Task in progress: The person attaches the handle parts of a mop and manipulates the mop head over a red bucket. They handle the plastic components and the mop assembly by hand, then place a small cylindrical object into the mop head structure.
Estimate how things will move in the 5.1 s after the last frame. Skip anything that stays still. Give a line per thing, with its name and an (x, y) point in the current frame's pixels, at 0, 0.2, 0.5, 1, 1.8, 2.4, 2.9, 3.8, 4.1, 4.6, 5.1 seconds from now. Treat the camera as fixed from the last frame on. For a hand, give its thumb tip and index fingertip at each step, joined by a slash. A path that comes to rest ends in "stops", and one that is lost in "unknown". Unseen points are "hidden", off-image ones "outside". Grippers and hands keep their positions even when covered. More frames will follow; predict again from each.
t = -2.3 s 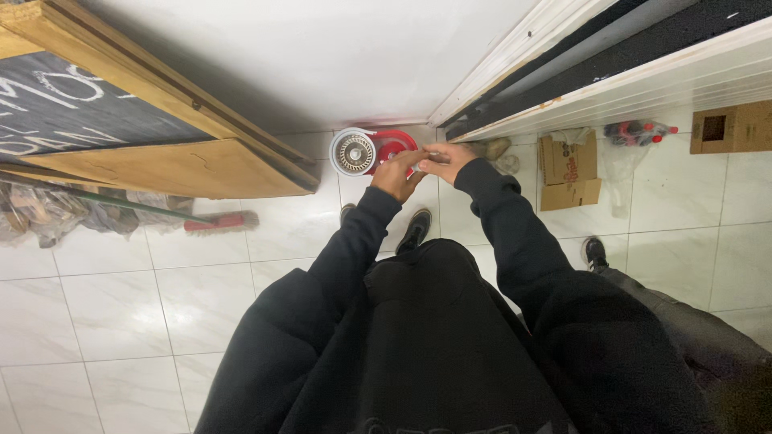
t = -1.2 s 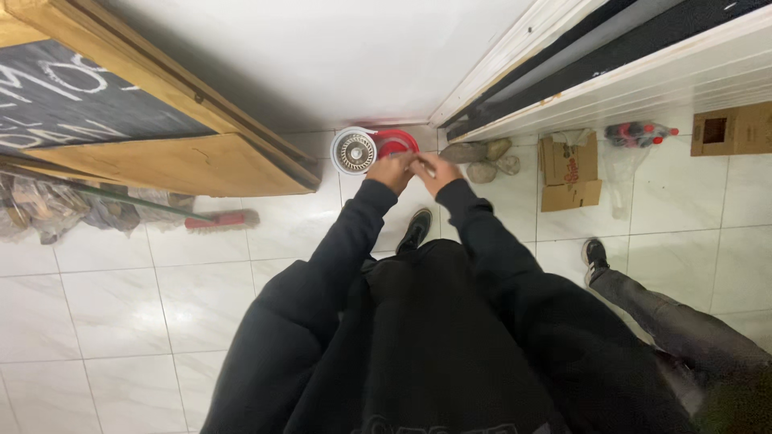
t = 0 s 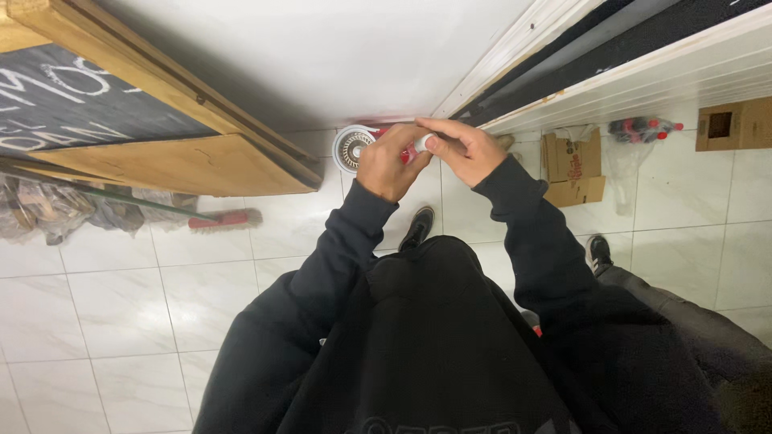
spin mop with white-tipped handle and red head: (416, 147) (414, 143) (412, 143) (412, 149) (404, 155) (412, 156) (419, 159) (408, 151) (409, 158) stops
left hand: (428, 151)/(431, 133) (425, 147)/(427, 132) (422, 148)/(422, 133) (421, 153)/(424, 139) (413, 161)/(412, 153) (425, 162)/(425, 145) (435, 157)/(433, 142) (420, 154)/(418, 143) (423, 158)/(420, 148) (415, 166)/(413, 158) (416, 177)/(416, 169)
right hand: (424, 137)/(418, 118) (420, 132)/(413, 116) (416, 132)/(412, 116) (412, 139)/(411, 127) (403, 156)/(405, 144) (423, 151)/(424, 132) (426, 148)/(421, 124) (411, 138)/(409, 122) (409, 149)/(411, 134) (403, 158)/(405, 144) (410, 169)/(411, 154)

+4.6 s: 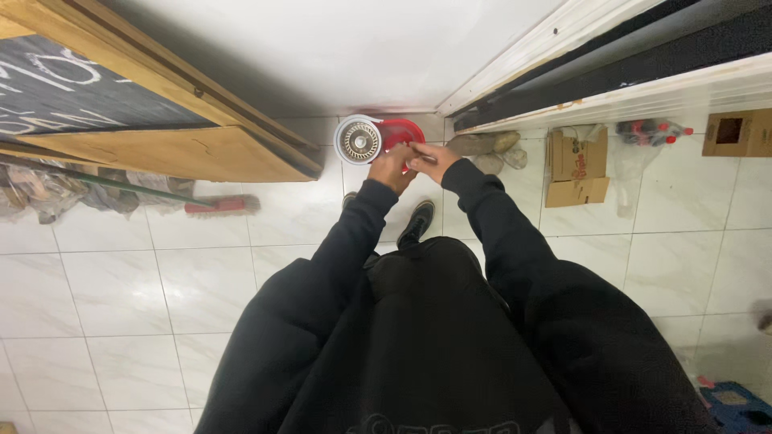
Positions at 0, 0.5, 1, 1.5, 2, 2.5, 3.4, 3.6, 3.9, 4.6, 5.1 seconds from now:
spin mop with white-tipped handle and red head: (408, 159) (409, 155) (424, 168) (424, 177) (408, 160) (401, 151) (412, 155) (412, 153) (411, 152) (435, 161) (427, 168)
left hand: (418, 165)/(416, 157) (419, 175)/(419, 167) (440, 170)/(439, 154) (441, 175)/(436, 167) (423, 160)/(419, 150) (417, 149)/(412, 135) (425, 157)/(423, 147) (427, 163)/(427, 152) (425, 162)/(428, 153) (454, 164)/(453, 148) (442, 171)/(442, 152)
right hand: (406, 158)/(409, 142) (413, 168)/(414, 152) (434, 155)/(426, 139) (436, 167)/(417, 144) (415, 150)/(402, 123) (404, 140)/(397, 117) (416, 144)/(418, 131) (420, 152)/(423, 139) (420, 159)/(424, 147) (447, 152)/(431, 129) (446, 144)/(412, 132)

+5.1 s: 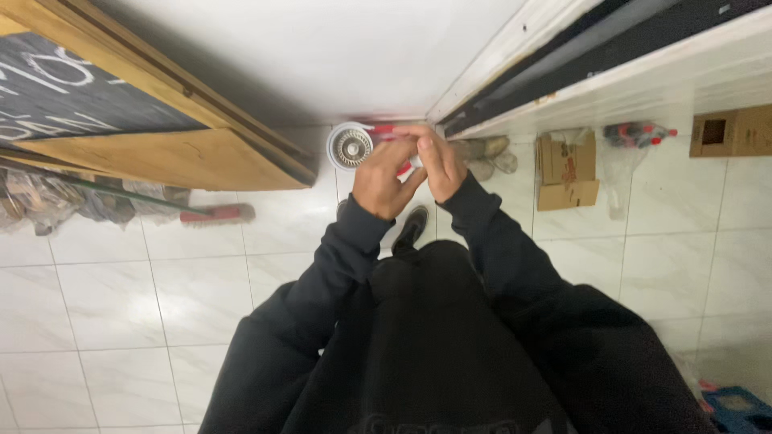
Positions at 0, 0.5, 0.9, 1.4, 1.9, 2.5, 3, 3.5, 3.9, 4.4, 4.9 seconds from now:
spin mop with white-tipped handle and red head: (410, 163) (404, 147) (403, 143) (405, 150) (408, 162) (414, 161) (414, 158) (417, 145) (411, 149) (409, 157) (407, 164)
left hand: (426, 166)/(424, 147) (420, 148)/(416, 137) (416, 146)/(414, 132) (419, 154)/(419, 140) (430, 162)/(429, 146) (423, 165)/(419, 149) (419, 161)/(418, 146) (419, 150)/(417, 137) (414, 154)/(411, 139) (415, 162)/(414, 145) (407, 166)/(413, 156)
right hand: (426, 137)/(395, 127) (418, 119)/(396, 116) (413, 121)/(398, 120) (414, 129)/(403, 130) (426, 143)/(427, 142) (430, 160)/(429, 125) (419, 165)/(419, 144) (418, 156)/(423, 138) (410, 161)/(416, 143) (411, 164)/(417, 149) (407, 174)/(415, 167)

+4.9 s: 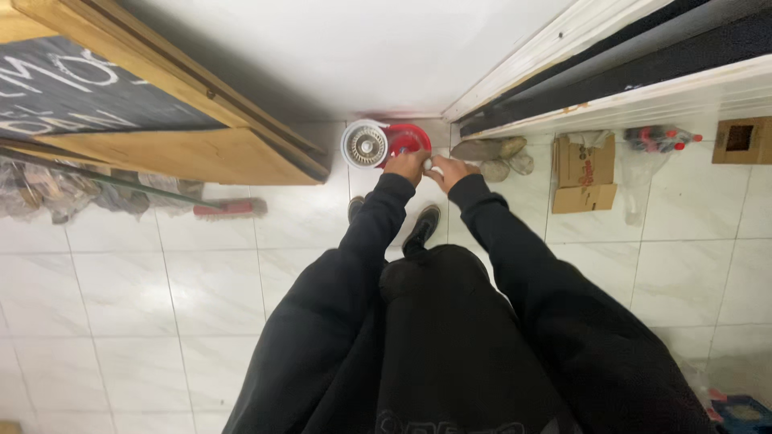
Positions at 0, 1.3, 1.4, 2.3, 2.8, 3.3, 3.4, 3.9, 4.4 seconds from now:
spin mop with white-tipped handle and red head: (425, 162) (441, 166) (439, 169) (437, 153) (425, 153) (427, 167) (427, 168) (449, 161) (439, 175)
left hand: (424, 163)/(431, 153) (439, 175)/(444, 159) (435, 171)/(439, 160) (433, 154)/(434, 149) (426, 156)/(427, 148) (425, 169)/(425, 162) (426, 171)/(428, 163) (460, 168)/(450, 160) (457, 174)/(443, 176)
right hand: (425, 172)/(432, 165) (441, 173)/(435, 142) (436, 175)/(432, 151) (432, 157)/(433, 148) (422, 157)/(423, 150) (424, 171)/(427, 166) (428, 174)/(429, 167) (439, 171)/(445, 130) (444, 180)/(440, 141)

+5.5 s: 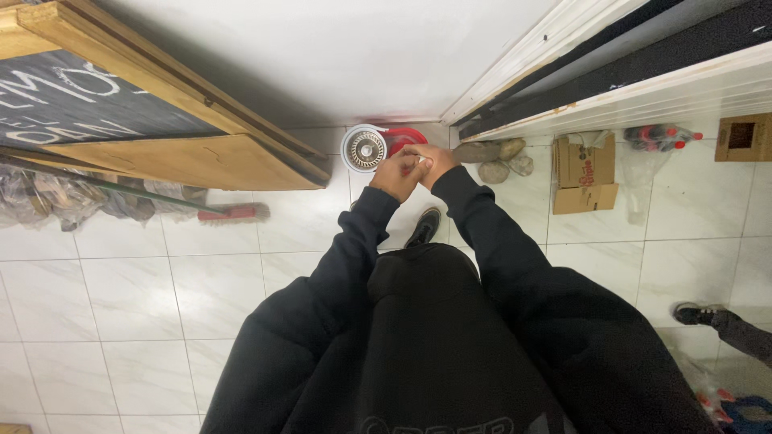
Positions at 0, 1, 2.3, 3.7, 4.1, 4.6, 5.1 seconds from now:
spin mop with white-tipped handle and red head: (421, 162) (417, 164) (441, 161) (327, 164) (340, 152) (352, 152) (338, 151)
left hand: (430, 161)/(420, 174) (432, 172)/(430, 172) (463, 172)/(480, 180) (284, 184)/(322, 195) (313, 154)/(341, 175) (327, 136)/(347, 159) (335, 131)/(351, 150)
right hand: (411, 164)/(401, 148) (429, 174)/(413, 160) (445, 164)/(455, 125) (356, 164)/(348, 148) (361, 152)/(352, 135) (356, 149)/(362, 131) (345, 153)/(344, 119)

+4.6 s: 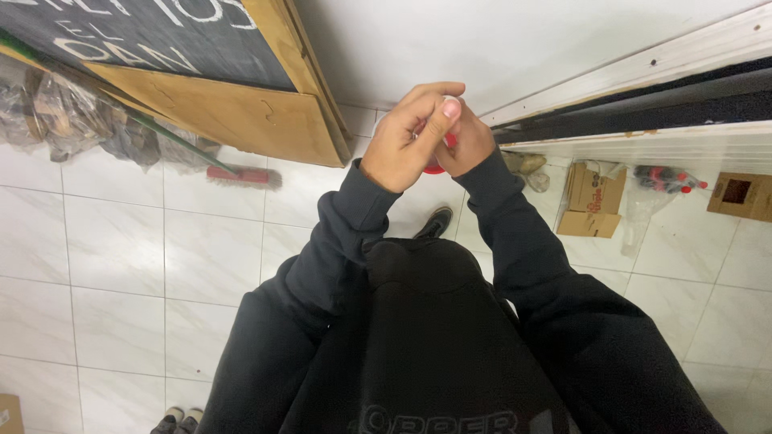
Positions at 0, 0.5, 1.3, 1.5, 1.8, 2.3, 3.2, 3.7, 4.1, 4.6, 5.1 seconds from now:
spin mop with white-tipped handle and red head: (444, 130) (433, 126) (422, 144) (425, 145) (438, 133) (434, 138) (427, 141) (441, 146) (409, 149) (409, 145) (448, 145)
left hand: (455, 106)/(458, 134) (441, 105)/(443, 128) (431, 126)/(427, 133) (434, 118)/(426, 132) (456, 101)/(464, 119) (442, 114)/(448, 129) (431, 111)/(432, 125) (445, 123)/(450, 133) (430, 153)/(427, 161) (427, 147)/(423, 156) (458, 139)/(465, 133)
right hand: (432, 130)/(443, 112) (435, 129)/(448, 95) (423, 144)/(421, 122) (425, 139)/(426, 110) (454, 112)/(451, 80) (430, 126)/(429, 101) (425, 133)/(422, 106) (435, 131)/(436, 106) (417, 162)/(418, 143) (414, 163)/(413, 142) (445, 137)/(443, 100)

